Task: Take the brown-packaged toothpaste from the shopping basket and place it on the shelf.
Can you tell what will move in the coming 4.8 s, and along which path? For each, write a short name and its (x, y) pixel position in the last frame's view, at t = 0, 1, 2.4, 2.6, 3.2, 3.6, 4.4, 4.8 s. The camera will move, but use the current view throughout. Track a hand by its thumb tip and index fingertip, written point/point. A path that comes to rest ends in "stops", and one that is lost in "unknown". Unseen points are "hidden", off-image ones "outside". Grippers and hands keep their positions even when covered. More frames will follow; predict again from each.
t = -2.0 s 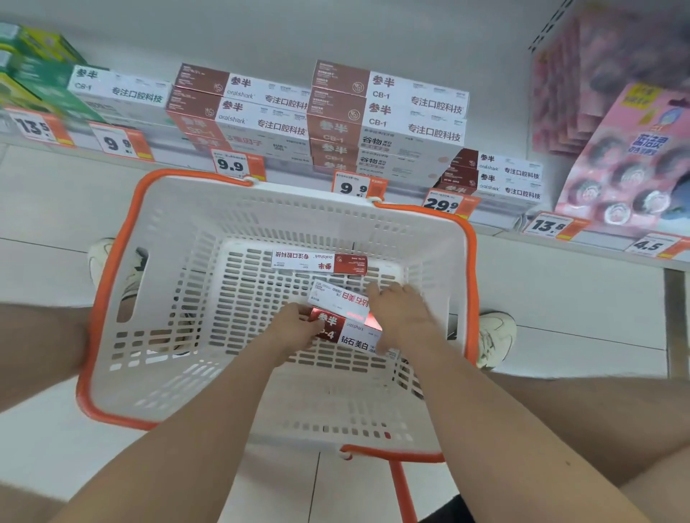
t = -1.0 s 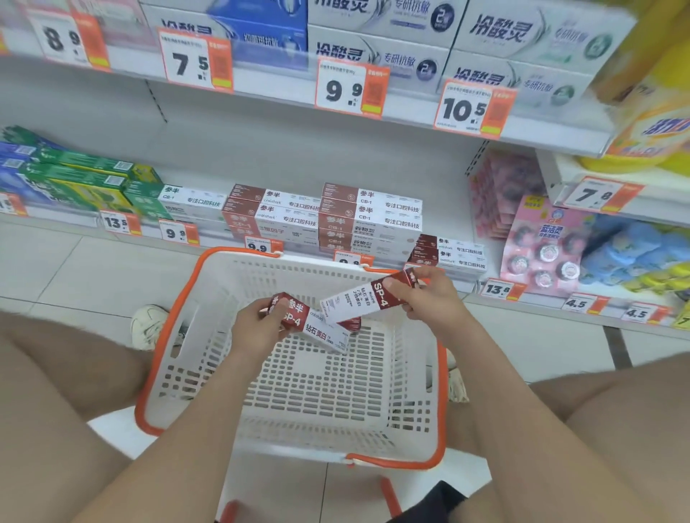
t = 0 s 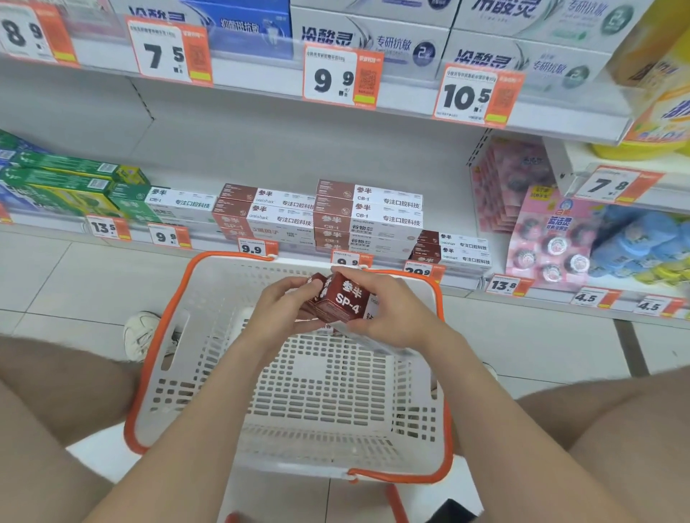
brown and white SP-4 toothpaste box: (323, 310) (469, 224) hidden (460, 237) (460, 237) (460, 237) (460, 237) hidden
brown and white SP-4 toothpaste box: (364, 305) (458, 223) (459, 228) stops
brown and white SP-4 toothpaste box: (327, 322) (327, 322) (327, 322) (327, 322) (332, 340) (357, 335) (392, 281) (479, 217)
left hand: (319, 282)/(318, 290) (386, 221)/(389, 222) (371, 261)/(375, 250) (351, 310)/(351, 306) (316, 357)/(311, 343) (355, 351)/(364, 338) (362, 232)/(366, 223) (410, 224)/(418, 205)
right hand: (342, 324)/(335, 270) (452, 238)/(466, 208) (463, 229)/(455, 217) (454, 246)/(440, 239) (375, 343)/(368, 342) (367, 329)/(358, 319) (385, 259)/(374, 264) (472, 227)/(478, 204)

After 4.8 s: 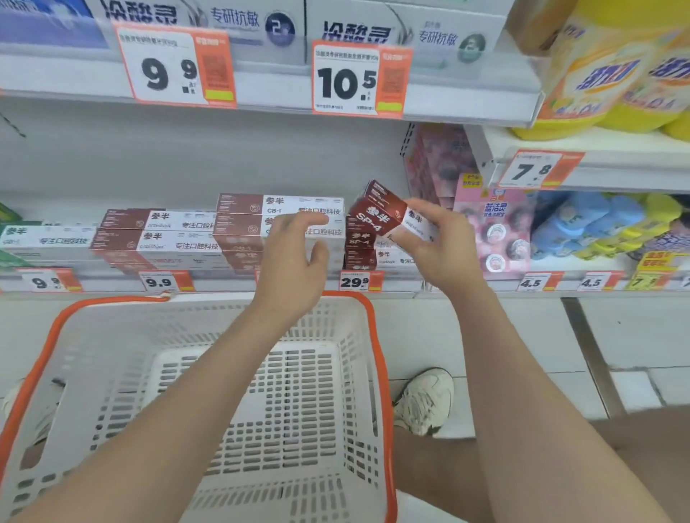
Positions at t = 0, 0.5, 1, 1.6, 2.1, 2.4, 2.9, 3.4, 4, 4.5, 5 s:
brown and white SP-4 toothpaste box: (401, 220) (387, 239) (399, 242) (398, 249) (398, 249) (401, 248) (393, 248) stops
left hand: (318, 240)/(325, 216) (345, 258)/(350, 228) (373, 247)/(389, 213) (372, 256)/(391, 231) (379, 260)/(393, 235) (386, 257)/(384, 238) (369, 246)/(369, 236) (351, 252)/(365, 241) (353, 252)/(365, 242) (357, 253)/(366, 241) (344, 258)/(356, 249)
right hand: (393, 233)/(397, 206) (388, 261)/(382, 233) (428, 268)/(430, 258) (429, 271)/(430, 266) (435, 272)/(432, 265) (453, 242)/(437, 240) (441, 249)/(427, 238) (434, 274)/(428, 272) (430, 270)/(427, 272) (425, 270)/(432, 265) (411, 248)/(420, 229)

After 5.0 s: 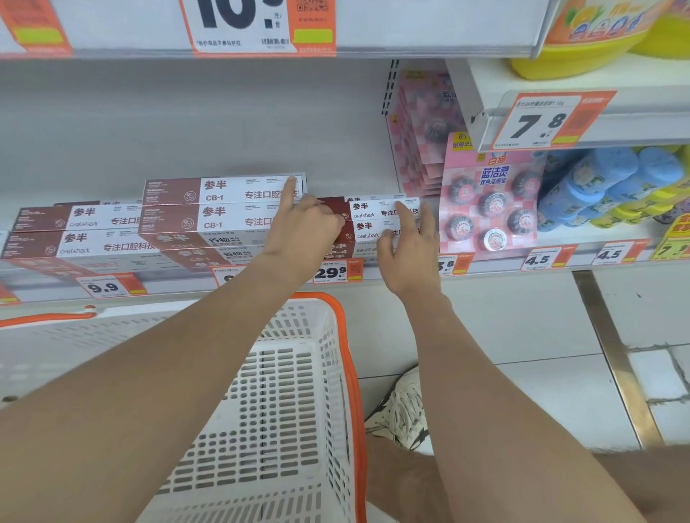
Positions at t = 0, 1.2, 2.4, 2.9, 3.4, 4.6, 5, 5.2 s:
left hand: (311, 248)/(324, 237) (217, 227)/(199, 189) (179, 219)/(158, 199) (147, 218)/(161, 205) unknown
right hand: (390, 231)/(401, 207) (291, 222)/(296, 188) (301, 207)/(304, 230) (198, 181)/(193, 172) unknown

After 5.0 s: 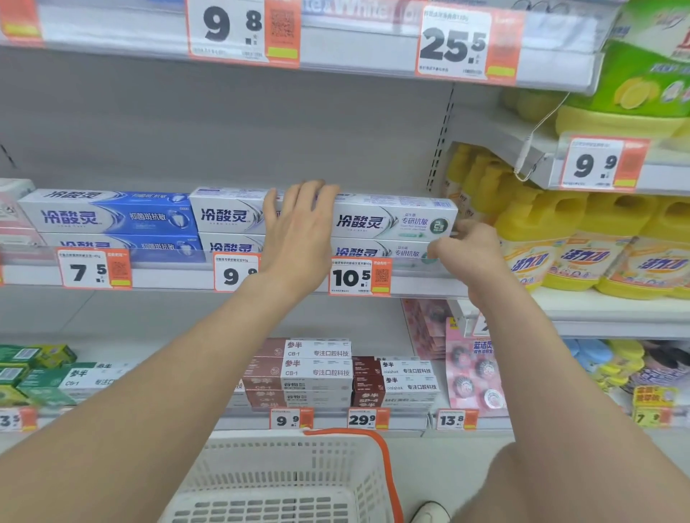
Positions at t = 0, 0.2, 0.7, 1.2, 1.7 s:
left hand: (308, 245)/(330, 192) (307, 248)/(328, 193) (305, 249)/(326, 197) (321, 231)/(328, 199) (319, 232)/(324, 196)

